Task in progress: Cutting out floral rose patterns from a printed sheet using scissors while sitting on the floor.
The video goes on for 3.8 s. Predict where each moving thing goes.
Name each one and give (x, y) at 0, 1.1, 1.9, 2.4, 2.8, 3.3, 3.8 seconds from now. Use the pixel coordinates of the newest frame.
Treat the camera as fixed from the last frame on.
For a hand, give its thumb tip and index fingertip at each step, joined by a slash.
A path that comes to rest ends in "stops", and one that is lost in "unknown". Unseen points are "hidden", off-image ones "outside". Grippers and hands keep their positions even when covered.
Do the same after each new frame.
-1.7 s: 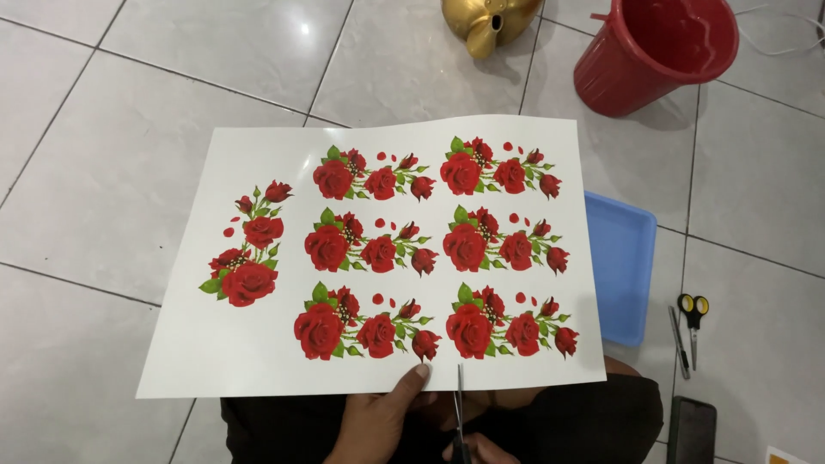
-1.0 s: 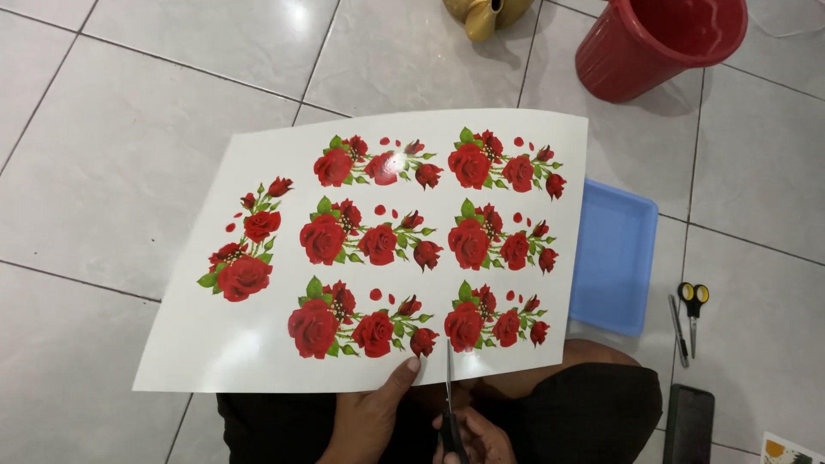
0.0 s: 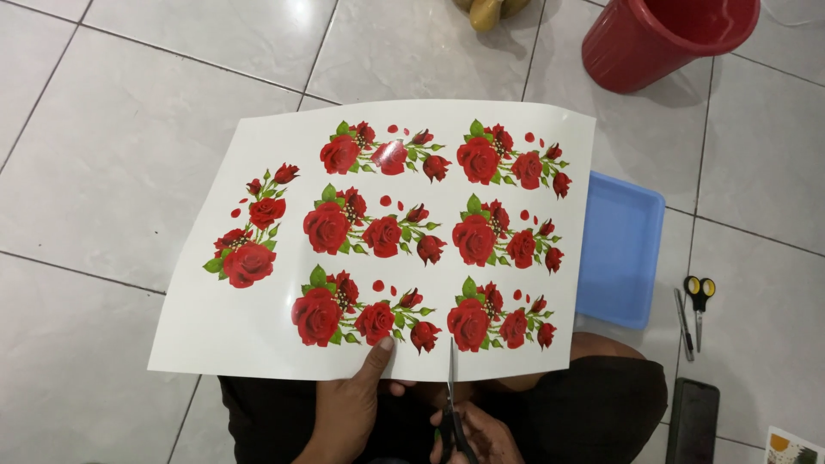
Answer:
left hand: (384, 342)/(383, 328) (386, 345)/(388, 335) (391, 347)/(396, 339) stops

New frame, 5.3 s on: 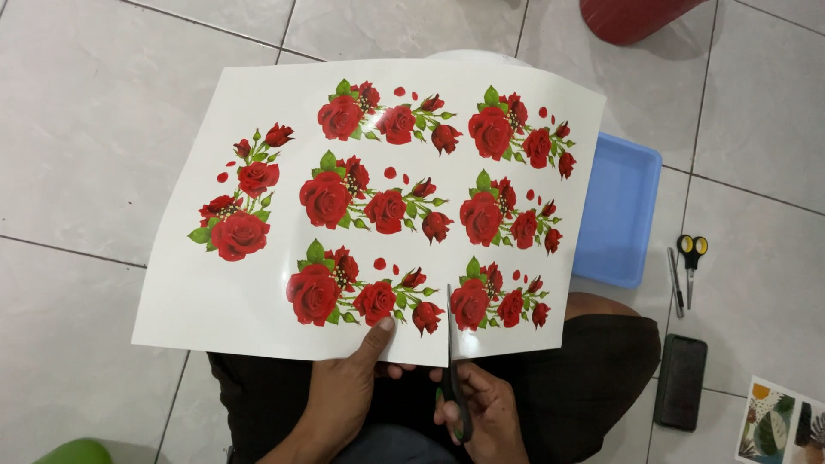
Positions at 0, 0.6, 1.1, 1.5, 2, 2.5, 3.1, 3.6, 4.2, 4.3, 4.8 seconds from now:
white sheet printed with red roses: (380, 213) (379, 214) (382, 216) (382, 214) (386, 217) (384, 214) (374, 203) (354, 200) (448, 160) (452, 155) (456, 174)
scissors with black and green handles: (451, 367) (446, 364) (449, 363) (449, 360) (454, 354) (446, 355) (459, 392) (499, 386) (661, 341) (674, 338) (598, 291)
left hand: (385, 322)/(389, 311) (379, 326)/(384, 318) (378, 329)/(382, 315) (377, 328)/(381, 312) (381, 330)/(387, 319) (375, 326)/(377, 308) (348, 313)/(344, 290) (299, 307)/(277, 267) (314, 175)/(320, 176) (323, 163)/(338, 155) (335, 166)/(346, 164)
right hand: (444, 399)/(435, 376) (438, 397)/(446, 386) (435, 405)/(426, 369) (438, 397)/(425, 381) (439, 386)/(425, 362) (425, 384)/(421, 368) (472, 436)/(434, 405) (513, 428)/(470, 394) (644, 352)/(630, 318) (648, 344)/(641, 312) (565, 306)/(592, 277)

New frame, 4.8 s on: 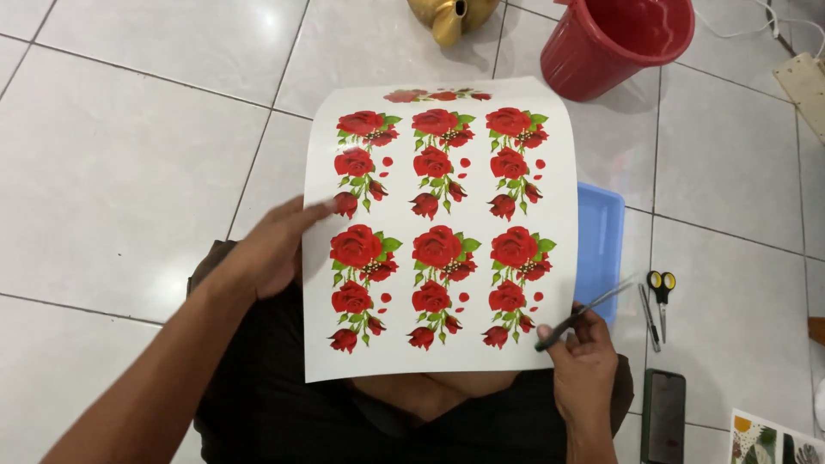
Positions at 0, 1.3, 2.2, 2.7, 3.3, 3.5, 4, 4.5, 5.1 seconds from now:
white sheet printed with red roses: (438, 213) (450, 213) (454, 208) (453, 209) (455, 211) (456, 211) (456, 216) stops
scissors with black and green handles: (576, 317) (437, 460) (426, 427) (429, 422) (437, 418) (433, 416) (442, 410) (437, 406) (435, 408)
left hand: (327, 208)/(336, 206) (347, 307)/(348, 288) (366, 340)/(364, 318) (366, 340)/(365, 324) (371, 347)/(368, 332) (370, 347)/(367, 332) (372, 354)/(373, 340) (368, 351)/(370, 338) (376, 356)/(376, 343)
right hand: (547, 333)/(570, 304) (444, 462)/outside outside/(408, 432) outside/(415, 435) (426, 450)/(418, 428) (416, 453)/(415, 430) (434, 444)/(430, 417) (425, 444)/(426, 415) (426, 422)/(420, 416)

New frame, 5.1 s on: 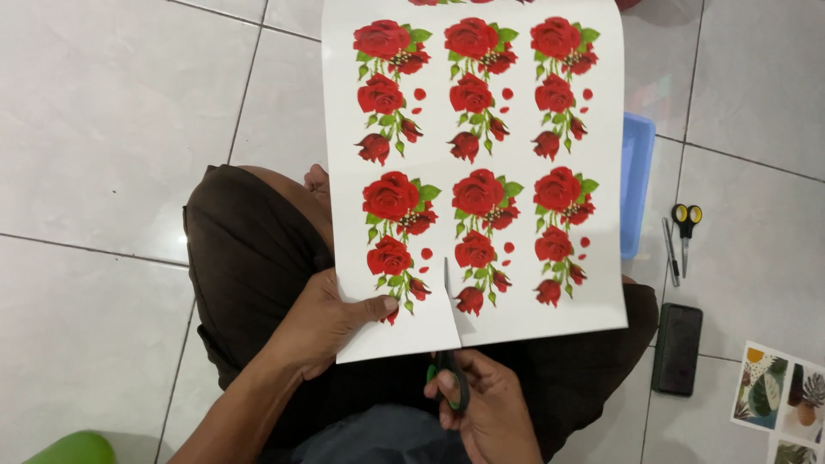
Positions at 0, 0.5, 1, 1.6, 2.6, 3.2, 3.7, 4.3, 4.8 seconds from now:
white sheet printed with red roses: (474, 159) (474, 161) (473, 160) (473, 160) (467, 162) (463, 163) (461, 167) stops
scissors with black and green handles: (450, 357) (456, 360) (466, 337) (468, 326) (454, 280) (463, 296) stops
left hand: (390, 304)/(390, 292) (395, 312)/(395, 296) (393, 311)/(395, 298) (385, 230)/(388, 240) (380, 240)/(383, 245) (382, 246)/(384, 249) (342, 194)/(366, 200) stops
right hand: (441, 370)/(434, 364) (449, 378)/(453, 328) (446, 355)/(436, 331) (443, 355)/(436, 330) (448, 338)/(436, 322) (452, 327)/(440, 303) (449, 334)/(438, 313) (449, 326)/(436, 302) (447, 326)/(438, 309)

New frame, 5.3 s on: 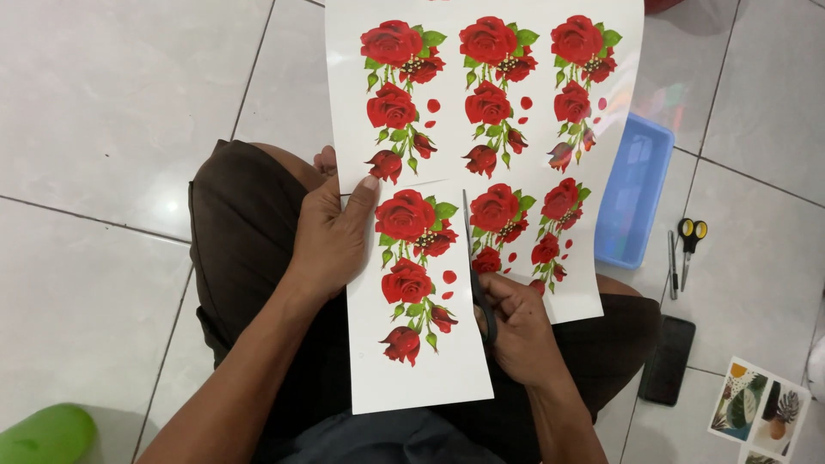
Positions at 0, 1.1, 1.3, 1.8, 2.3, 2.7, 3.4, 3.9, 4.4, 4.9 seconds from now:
white sheet printed with red roses: (487, 165) (490, 168) (499, 170) (502, 169) (503, 167) (505, 170) (508, 174) (506, 170) (502, 173) (505, 167)
scissors with black and green handles: (476, 281) (475, 262) (480, 254) (488, 260) (476, 190) (479, 175) (482, 177) (488, 200) (482, 200) (482, 206)
left hand: (369, 181)/(389, 183) (369, 184)/(387, 197) (376, 191)/(390, 210) (384, 200)/(403, 219) (390, 199)/(405, 219) (394, 210)/(411, 230) (397, 214)/(415, 234) (396, 215)/(416, 234) (393, 221)/(414, 243) (328, 145)/(366, 157)
right hand: (462, 311)/(455, 295) (473, 295)/(467, 290) (480, 285)/(469, 280) (472, 273)/(458, 263) (459, 275)/(452, 253) (466, 260)/(459, 243) (468, 247)/(463, 234) (477, 227)/(470, 227) (471, 222)/(463, 227) (463, 238)/(463, 233)

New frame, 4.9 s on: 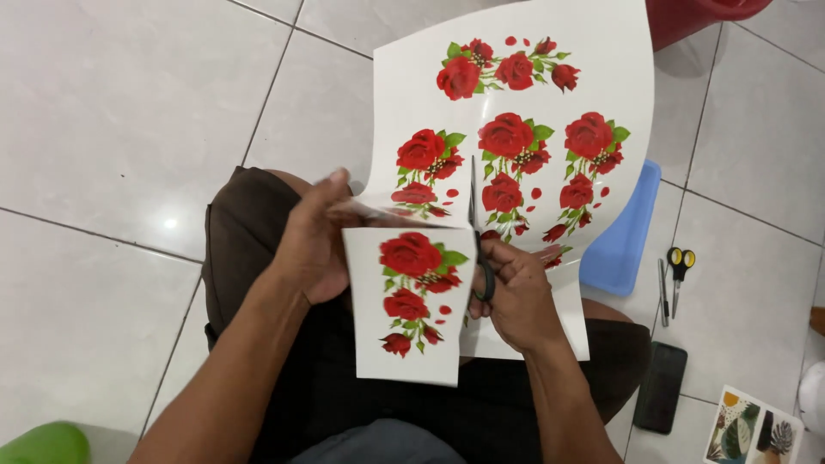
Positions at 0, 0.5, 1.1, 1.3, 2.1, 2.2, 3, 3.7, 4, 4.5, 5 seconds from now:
white sheet printed with red roses: (499, 200) (503, 195) (507, 190) (514, 195) (499, 221) stops
scissors with black and green handles: (477, 236) (485, 240) (487, 213) (490, 220) (477, 250) (473, 247) (477, 245) (476, 250) (476, 251) (481, 246) (482, 232)
left hand: (334, 178)/(368, 188) (401, 155)/(395, 135) (382, 272)/(406, 232) (384, 316)/(392, 283) (409, 176)/(388, 176) (414, 182)/(405, 180) (407, 191)/(400, 188) (410, 193)/(396, 189) (411, 194)/(397, 187) (413, 194)/(399, 187) (418, 197)/(402, 190)
right hand: (459, 266)/(459, 261) (463, 263)/(459, 252) (478, 232)/(465, 232) (484, 247)/(459, 238) (468, 278)/(455, 260) (464, 277)/(453, 265) (469, 265)/(454, 254) (454, 265)/(451, 264) (455, 266)/(453, 263) (467, 270)/(463, 266) (475, 251)/(466, 254)

